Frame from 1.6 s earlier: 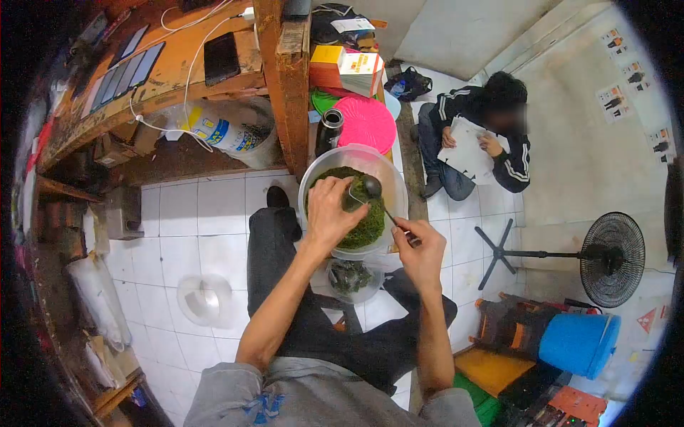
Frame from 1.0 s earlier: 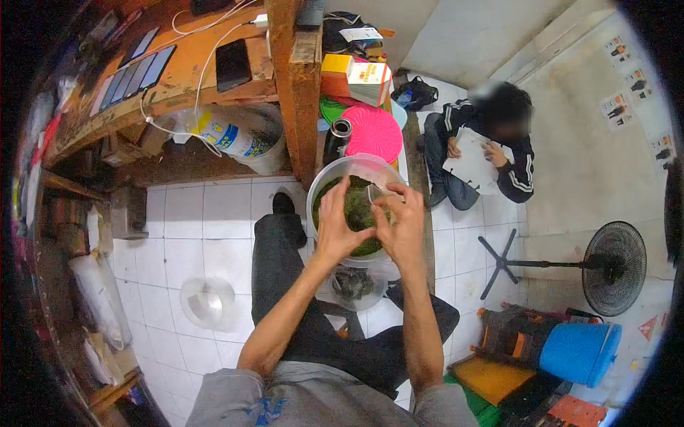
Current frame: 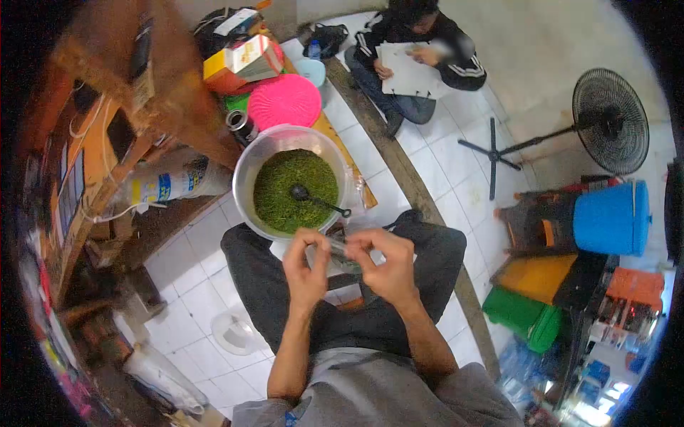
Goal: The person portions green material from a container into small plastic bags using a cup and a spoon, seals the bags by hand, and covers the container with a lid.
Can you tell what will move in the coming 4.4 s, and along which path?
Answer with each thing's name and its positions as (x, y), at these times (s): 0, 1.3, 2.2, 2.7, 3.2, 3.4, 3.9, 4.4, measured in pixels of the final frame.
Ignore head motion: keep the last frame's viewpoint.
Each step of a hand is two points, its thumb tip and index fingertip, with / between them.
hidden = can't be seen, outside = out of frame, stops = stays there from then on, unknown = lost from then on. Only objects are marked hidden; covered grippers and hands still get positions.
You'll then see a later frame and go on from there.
black spoon: (320, 202) (320, 202) (320, 202) (320, 202) (320, 202) (320, 202) (307, 201) (299, 209)
small clear plastic bag: hidden (366, 213) (329, 227) (325, 233) (318, 233) (321, 237) (290, 254) (238, 266)
left hand: (327, 244)/(323, 243) (351, 233)/(349, 225) (331, 235)/(332, 239) (324, 236)/(318, 241) (308, 234)/(298, 212) (306, 239)/(295, 213) (302, 266)/(282, 239) (255, 272)/(227, 249)
right hand: (353, 248)/(355, 232) (388, 214)/(388, 209) (340, 240)/(336, 225) (332, 237)/(330, 222) (338, 230)/(340, 219) (337, 241)/(336, 230) (304, 210)/(302, 198) (306, 207)/(303, 206)

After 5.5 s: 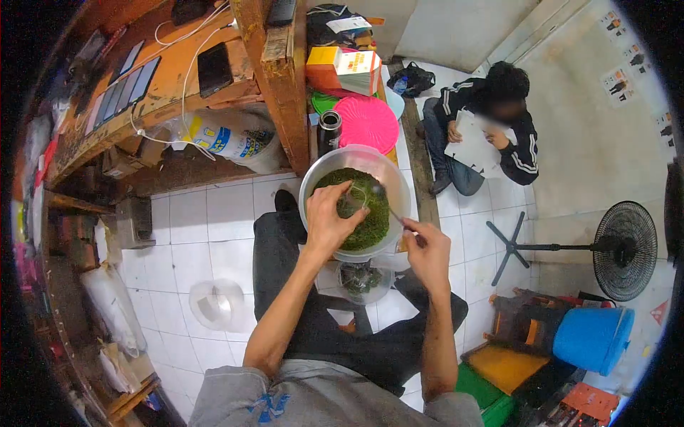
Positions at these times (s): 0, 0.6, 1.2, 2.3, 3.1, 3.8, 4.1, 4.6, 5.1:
black spoon: (393, 213) (382, 217) (371, 221) (371, 221) (371, 221) (371, 221) (369, 220) (365, 218) (361, 217)
small clear plastic bag: (352, 201) (358, 206) (387, 258) hidden hidden hidden hidden hidden hidden
small clear plastic bag: hidden hidden hidden (415, 242) (373, 258) (365, 259) (370, 244) (361, 249) (316, 255)
left hand: (364, 210)/(350, 184) (361, 211)/(356, 184) (385, 246)/(383, 245) (385, 278)/(385, 272) (377, 264)/(376, 266) (365, 259)/(358, 264) (352, 245)/(344, 213) (361, 256)/(357, 203) (327, 266)/(319, 237)
right hand: (410, 231)/(410, 218) (371, 210)/(370, 202) (397, 252)/(402, 241) (429, 251)/(431, 248) (380, 271)/(387, 255) (375, 258)/(380, 243) (393, 244)/(397, 236) (378, 263)/(378, 244) (366, 229)/(373, 219)

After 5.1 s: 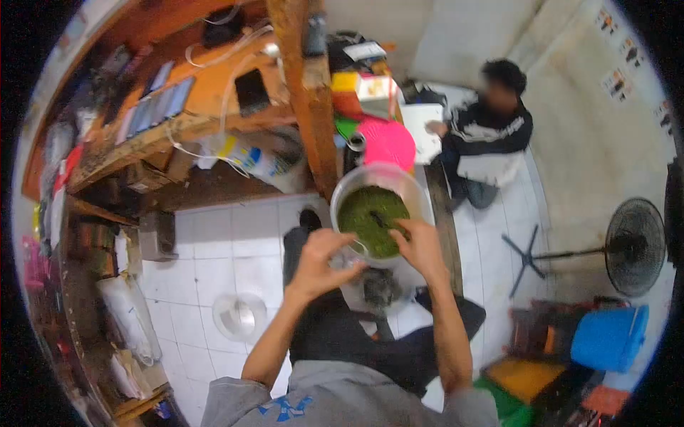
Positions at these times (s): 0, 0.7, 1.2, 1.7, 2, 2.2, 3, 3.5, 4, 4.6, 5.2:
black spoon: (386, 226) (377, 235) (373, 237) (409, 215) (410, 216) (402, 231) hidden hidden (389, 233) stops
small clear plastic bag: (351, 254) (304, 246) (318, 237) (374, 201) (377, 203) (373, 200) (385, 213) (398, 227) (408, 298) hidden hidden
small clear plastic bag: hidden hidden hidden hidden hidden hidden hidden hidden hidden (411, 233) (427, 269)
left hand: (360, 265)/(353, 238) (317, 259)/(298, 228) (332, 248)/(313, 214) (386, 209)/(370, 177) (389, 211)/(375, 179) (384, 210)/(367, 179) (380, 202)/(380, 199) (390, 212)/(389, 213) (406, 294)/(408, 287) (376, 294)/(373, 281) (420, 276)/(417, 279)
right hand: (393, 233)/(398, 225) (390, 240)/(387, 237) (375, 239)/(373, 238) (417, 229)/(415, 216) (423, 231)/(422, 219) (414, 228)/(414, 215) (396, 213)/(399, 207) (410, 225)/(413, 223) (413, 297)/(416, 295) (417, 232)/(421, 235) (438, 273)/(433, 266)

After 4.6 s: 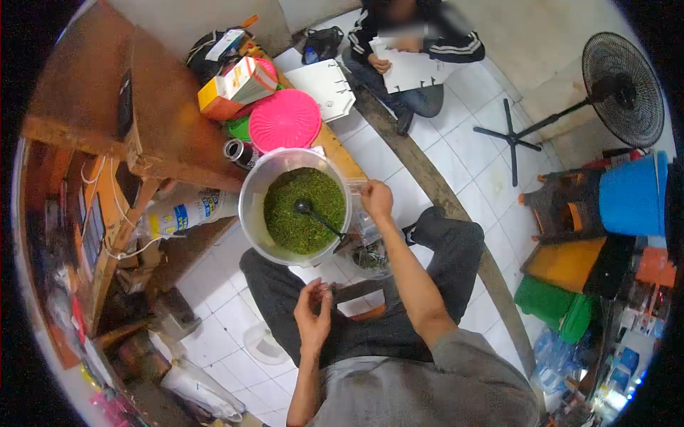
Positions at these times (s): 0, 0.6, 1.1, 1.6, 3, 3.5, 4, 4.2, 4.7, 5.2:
black spoon: (322, 220) (322, 220) (322, 220) (322, 220) (322, 220) (322, 220) (320, 215) (319, 194) (297, 210) (304, 231)
small clear plastic bag: (357, 192) (354, 253) (312, 258) (311, 260) (303, 244) (288, 267) (275, 288) (251, 287) (247, 281) (236, 275)
left hand: (328, 293)/(320, 280) (349, 266)/(352, 267) (314, 256)/(318, 255) (308, 257)/(310, 254) (293, 262)/(279, 251) (280, 265)/(247, 239) (295, 294)/(266, 268) (272, 295)/(237, 273) (266, 289)/(232, 268) (258, 279)/(225, 259)
right hand: (362, 188)/(368, 188) (367, 254)/(359, 247) (317, 273)/(316, 244) (315, 268)/(305, 252) (320, 244)/(314, 225) (314, 261)/(308, 251) (308, 234)/(310, 227) (317, 209)/(315, 203) (302, 216)/(298, 212) (300, 239)/(303, 240)

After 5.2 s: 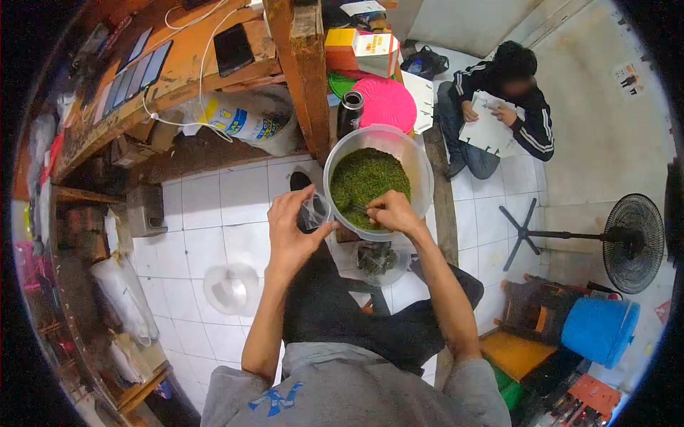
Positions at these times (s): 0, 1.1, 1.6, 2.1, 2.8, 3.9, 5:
black spoon: (364, 207) hidden (405, 199) stops
small clear plastic bag: (313, 210) (382, 176) (402, 192) (408, 267) hidden hidden hidden
loose stack of clear plastic bags: hidden hidden hidden (444, 222) (405, 213) (414, 195) (389, 114)
left hand: (331, 226)/(314, 188) (388, 185)/(374, 155) (397, 183)/(399, 178) (404, 258)/(403, 257) (367, 270)/(365, 257) (325, 235)/(326, 229) (346, 213)/(325, 199)
right hand: (371, 213)/(370, 214) (396, 185)/(399, 173) (422, 192)/(423, 184) (416, 262)/(423, 254) (411, 217)/(414, 217) (413, 195)/(422, 188) (414, 105)/(416, 108)

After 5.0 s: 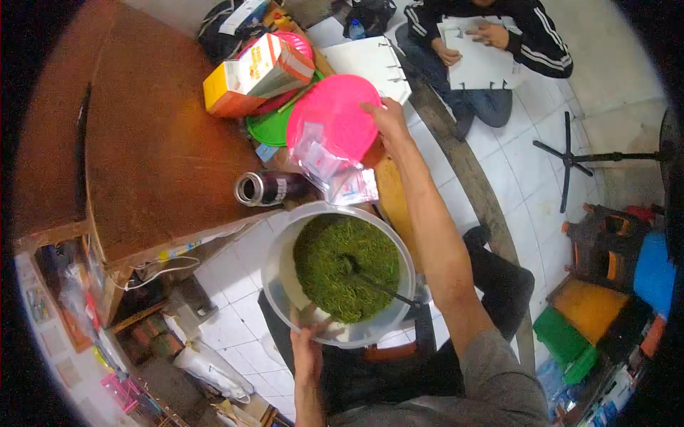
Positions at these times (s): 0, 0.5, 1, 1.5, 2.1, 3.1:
large clear container of green material: (338, 273) (338, 275) (319, 268) (324, 267) (325, 267) (332, 334)
round pink lid: (335, 123) (463, 199) (427, 251) (413, 253) stops
labelled pack of zip bags: (354, 187) (354, 187) (354, 187) (354, 187) (354, 187) (457, 342)
left hand: (316, 325)/(297, 301) (314, 330)/(297, 294) (294, 322)/(287, 290) (302, 322)/(293, 289) (283, 340)/(286, 316) (420, 388)/(424, 380)
right hand: (354, 106)/(362, 104) (499, 207)/(504, 197) (454, 259)/(461, 256) (436, 261)/(445, 259) (388, 189)/(398, 170) (495, 356)/(496, 352)

